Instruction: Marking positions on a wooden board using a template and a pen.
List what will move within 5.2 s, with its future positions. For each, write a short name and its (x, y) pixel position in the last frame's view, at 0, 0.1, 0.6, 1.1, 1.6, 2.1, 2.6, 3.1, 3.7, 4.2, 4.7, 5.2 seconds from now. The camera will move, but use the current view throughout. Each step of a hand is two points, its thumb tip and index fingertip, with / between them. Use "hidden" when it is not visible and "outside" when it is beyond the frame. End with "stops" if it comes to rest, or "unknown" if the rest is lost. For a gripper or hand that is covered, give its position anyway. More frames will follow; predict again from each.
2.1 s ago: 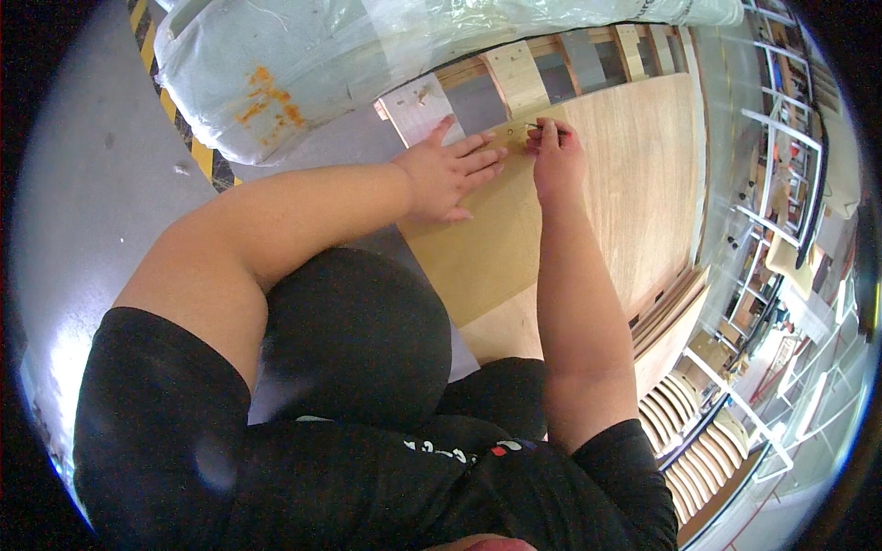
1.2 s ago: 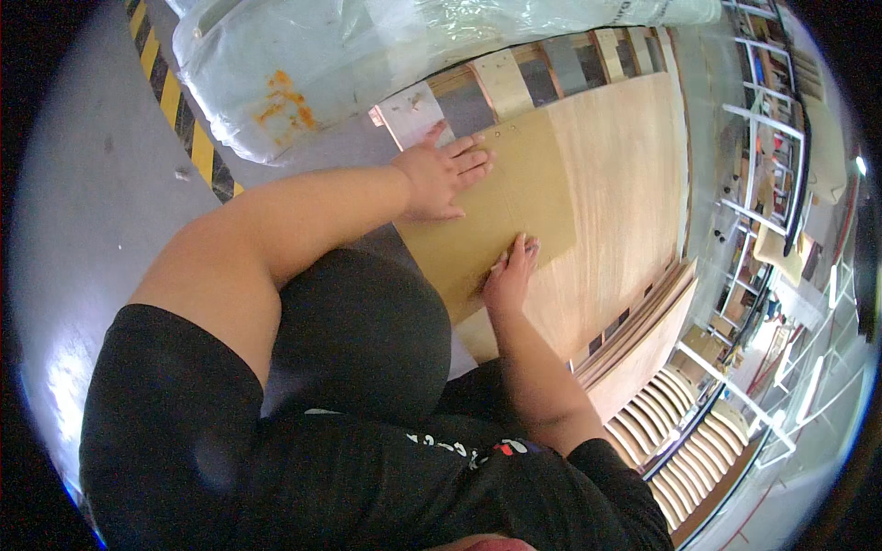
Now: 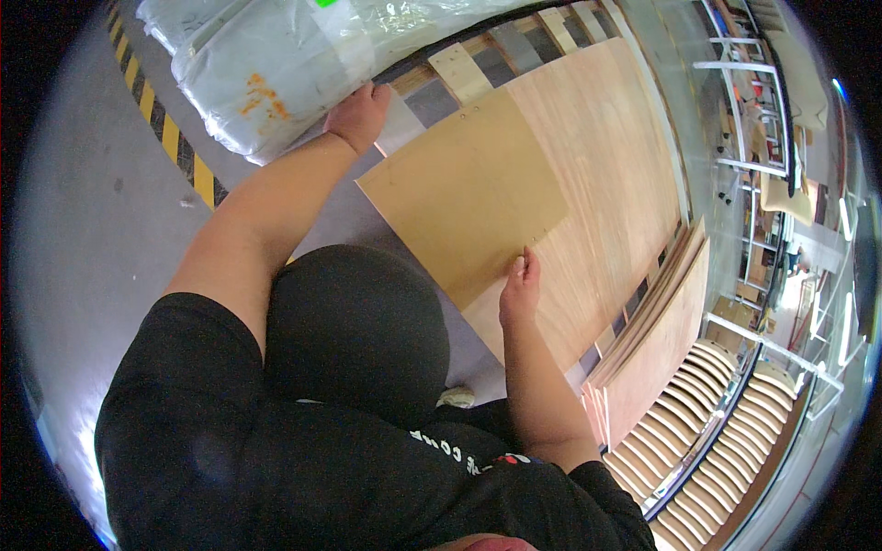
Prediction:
brown template board with holes: (466, 196) (466, 196) (466, 196) (475, 189) (411, 50) (394, 58) (453, 59) stops
thin black pen: hidden hidden hidden hidden hidden (585, 332) hidden hidden hidden (531, 461) (565, 420) (543, 402)
large plywood sheet: (586, 193) (586, 193) (586, 193) (586, 193) (586, 193) (586, 193) (550, 221) (584, 251) (646, 354) (622, 352) (634, 385) (635, 385)
left hand: (380, 100)/(376, 94) (376, 103)/(372, 99) (347, 154)/(347, 143) (375, 215)/(387, 164) (347, 139)/(339, 132) (349, 166)/(331, 177) (370, 159)/(356, 160) (381, 111)/(361, 116) (471, 130)/(451, 134) (601, 285)/(582, 271) (623, 333)/(607, 330) (571, 322)/(562, 310)
right hand: (516, 260)/(525, 247) (514, 259)/(519, 246) (544, 265)/(542, 259) (541, 242)/(534, 234) (569, 183)/(541, 161) (597, 326)/(594, 317) (538, 385)/(533, 393) (561, 409)/(555, 401) (678, 480)/(679, 457) (554, 459)/(552, 456) (593, 415)/(587, 407) (556, 418)/(549, 414)

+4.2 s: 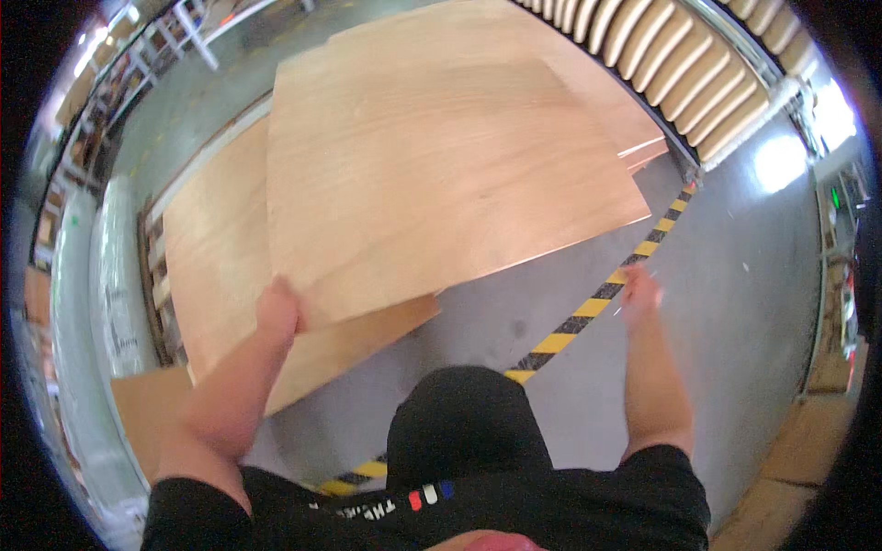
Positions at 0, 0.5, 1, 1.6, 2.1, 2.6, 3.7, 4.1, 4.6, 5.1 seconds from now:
thin black pen: (622, 306) (538, 267) (492, 306) (441, 346) (447, 338) (457, 337) (462, 346) (462, 343) (464, 344) hidden
large plywood sheet: (441, 165) (482, 145) (486, 134) stops
large plywood sheet: (234, 255) (234, 255) (234, 255) (282, 280) (283, 288) (288, 293) (305, 312) (307, 305) (310, 303) (293, 319)
left hand: (286, 277)/(288, 289) (335, 233)/(350, 245) (333, 305)/(325, 314) (248, 425)/(236, 418) (234, 417)/(238, 414) (233, 419)/(242, 422) (236, 421)/(242, 427) (237, 418)/(241, 423) (238, 417)/(242, 422) (216, 422)/(218, 418)
right hand: (633, 264)/(628, 267) (541, 211)/(529, 220) (515, 294)/(512, 299) (429, 303)/(427, 313) (440, 296)/(439, 305) (448, 290)/(450, 299) (459, 301)/(454, 313) stops

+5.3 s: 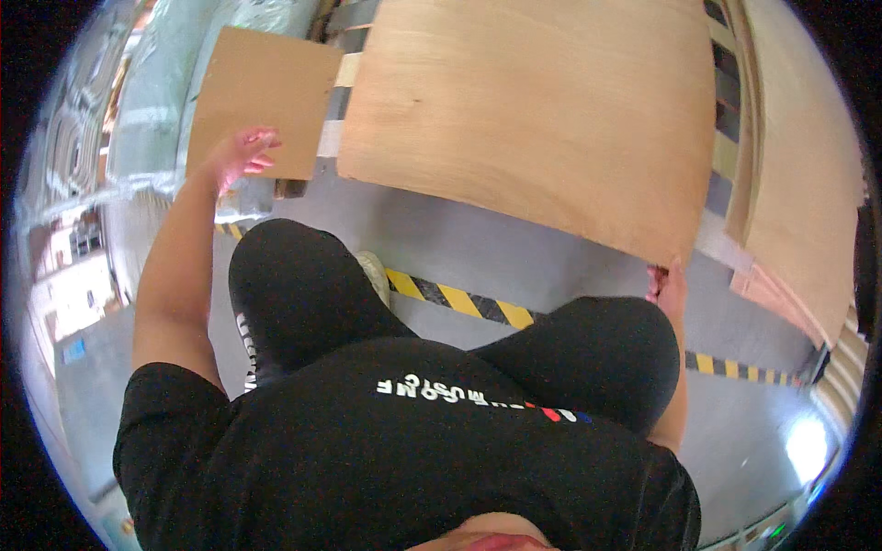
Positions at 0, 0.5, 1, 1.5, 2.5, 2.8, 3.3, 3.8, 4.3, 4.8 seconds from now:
brown template board with holes: (265, 102) (254, 121) (255, 98) (369, 130) (412, 112) (410, 113) (403, 115) (406, 118) (398, 114) (399, 113)
large plywood sheet: (544, 96) (453, 51) stops
left hand: (271, 136)/(276, 134) (293, 179)/(289, 179) (291, 139)/(291, 129) (367, 191)/(379, 173) (361, 181)/(356, 162) stops
right hand: (676, 257)/(658, 266) (670, 203)/(671, 222) (397, 146)/(404, 156) (442, 162)/(449, 169) (501, 171)/(524, 181) (500, 174)/(520, 180) (492, 172)/(509, 183) (493, 173)/(512, 185) (481, 209)/(488, 170) (485, 208)/(483, 168)

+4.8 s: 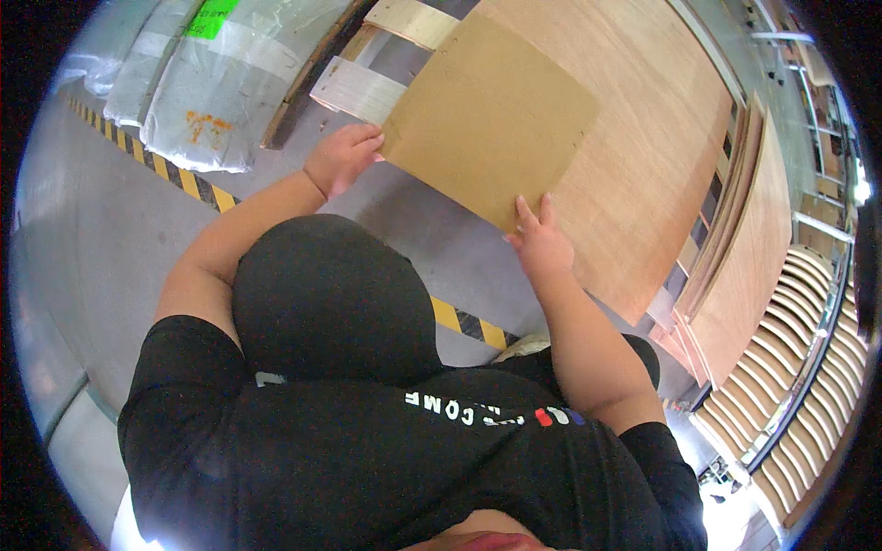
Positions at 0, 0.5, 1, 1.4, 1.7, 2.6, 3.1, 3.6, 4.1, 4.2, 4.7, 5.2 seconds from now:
right hand: (511, 239)/(521, 201) (512, 240)/(524, 202) (539, 206)/(557, 199) (546, 203)/(548, 211) (550, 200)/(552, 208) (527, 208)/(531, 222) (530, 208)/(536, 223) (528, 207)/(534, 225) (527, 207)/(531, 220) (528, 208)/(534, 222) (527, 206)/(534, 221) (530, 213)/(536, 220)

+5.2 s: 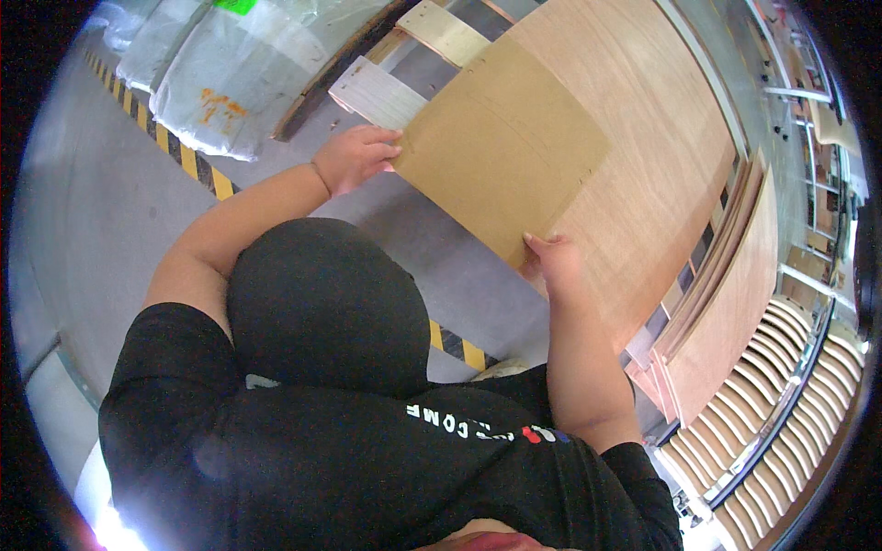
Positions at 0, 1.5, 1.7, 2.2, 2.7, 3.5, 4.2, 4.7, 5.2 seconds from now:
brown template board with holes: (504, 149) (486, 151) (486, 149) hidden hidden (506, 154) (512, 152) (672, 250) (612, 274)
thin black pen: hidden (490, 76) (493, 76) (508, 70) (504, 69) (554, 250) (571, 227) (684, 351) (592, 358)
left hand: (386, 169)/(396, 152) (448, 157)/(466, 117) (449, 158)/(467, 118) unknown
right hand: (526, 242)/(531, 249) (498, 71)/(499, 75) (498, 71)/(499, 74) (514, 62)/(508, 68) (512, 59)/(509, 67) (573, 231)/(570, 225) (572, 204)/(574, 207) (677, 349)/(686, 330) (590, 353)/(601, 346)

